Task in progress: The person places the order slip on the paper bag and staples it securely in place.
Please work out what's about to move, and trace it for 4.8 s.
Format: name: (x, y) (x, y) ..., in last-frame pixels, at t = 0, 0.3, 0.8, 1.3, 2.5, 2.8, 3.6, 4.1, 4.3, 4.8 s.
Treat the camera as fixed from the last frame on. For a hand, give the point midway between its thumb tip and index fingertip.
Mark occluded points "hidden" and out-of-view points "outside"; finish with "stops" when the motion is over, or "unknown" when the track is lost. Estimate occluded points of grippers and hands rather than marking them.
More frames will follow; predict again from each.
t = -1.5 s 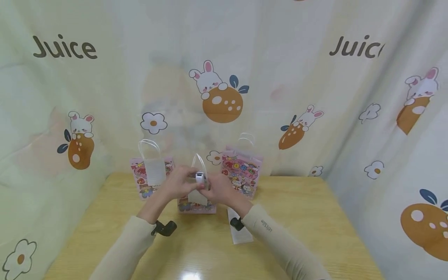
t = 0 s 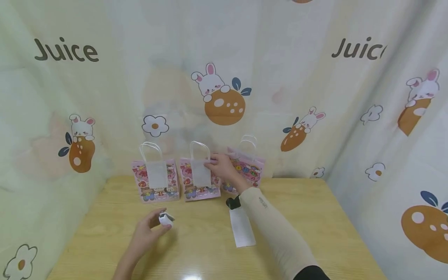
small white stapler: (166, 219) (166, 226) (160, 233) (155, 236) (145, 233) (145, 231) stops
left hand: (178, 215) (177, 220) (171, 224) (166, 226) (161, 229) (161, 228) (161, 221) (163, 221) (180, 224) (207, 243)
right hand: (212, 162) (210, 163) (211, 165) (212, 163) (241, 199) (250, 205) stops

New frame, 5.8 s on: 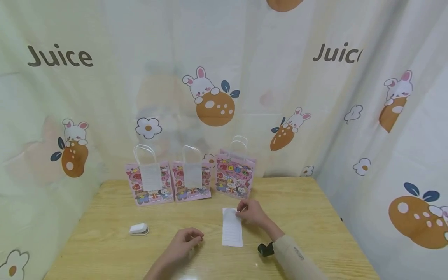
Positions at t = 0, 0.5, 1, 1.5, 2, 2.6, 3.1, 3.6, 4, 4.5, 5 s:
pink cartoon paper bag: (234, 174) (234, 174) (234, 174) (234, 174) (234, 176) (235, 178) (237, 196) (223, 207) (210, 208) (207, 208) (206, 208)
white order slip: (232, 226) (224, 206) (235, 192) (236, 176) (235, 172) (235, 173) (237, 189) (223, 201) (210, 203) stops
left hand: (211, 234) (210, 235) (210, 235) (216, 229) (214, 228) (212, 227) (210, 222) (179, 219) (148, 217) (150, 219) (153, 220)
right hand: (244, 210) (242, 197) (245, 176) (250, 165) (248, 161) (249, 161) (252, 175) (239, 187) (226, 187) (222, 187) (222, 188)

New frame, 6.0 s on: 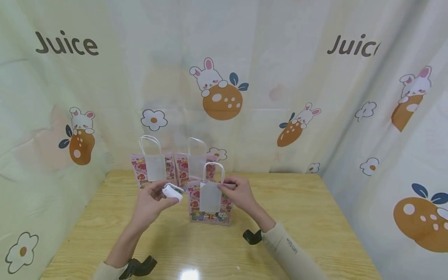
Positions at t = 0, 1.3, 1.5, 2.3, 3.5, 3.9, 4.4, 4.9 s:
small white stapler: (173, 192) (211, 184) (212, 185) (213, 187) (216, 187) (205, 185) (177, 200) (160, 210)
pink cartoon paper bag: (211, 203) (211, 206) (211, 206) (211, 207) (213, 208) (217, 206) (239, 194) (253, 184)
white order slip: (210, 198) (210, 203) (210, 204) (210, 205) (212, 206) (216, 200) (238, 188) (252, 178)
left hand: (184, 190) (222, 182) (223, 184) (225, 188) (227, 187) (217, 183) (190, 197) (177, 205)
right hand: (226, 184) (226, 186) (226, 186) (221, 192) (222, 189) (233, 190) (255, 178) (267, 166)

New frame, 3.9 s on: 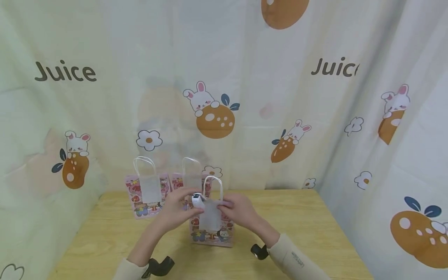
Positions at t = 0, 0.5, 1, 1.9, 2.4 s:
small white stapler: (198, 201) (170, 217) (154, 228) (146, 242) (146, 245)
pink cartoon paper bag: (211, 223) (233, 210) (247, 200) (241, 189) (237, 190)
white order slip: (211, 217) (232, 204) (246, 193) (240, 182) (237, 183)
left hand: (211, 199) (184, 214) (171, 223) (165, 237) (165, 240)
right hand: (228, 206) (248, 193) (261, 180) (254, 171) (250, 172)

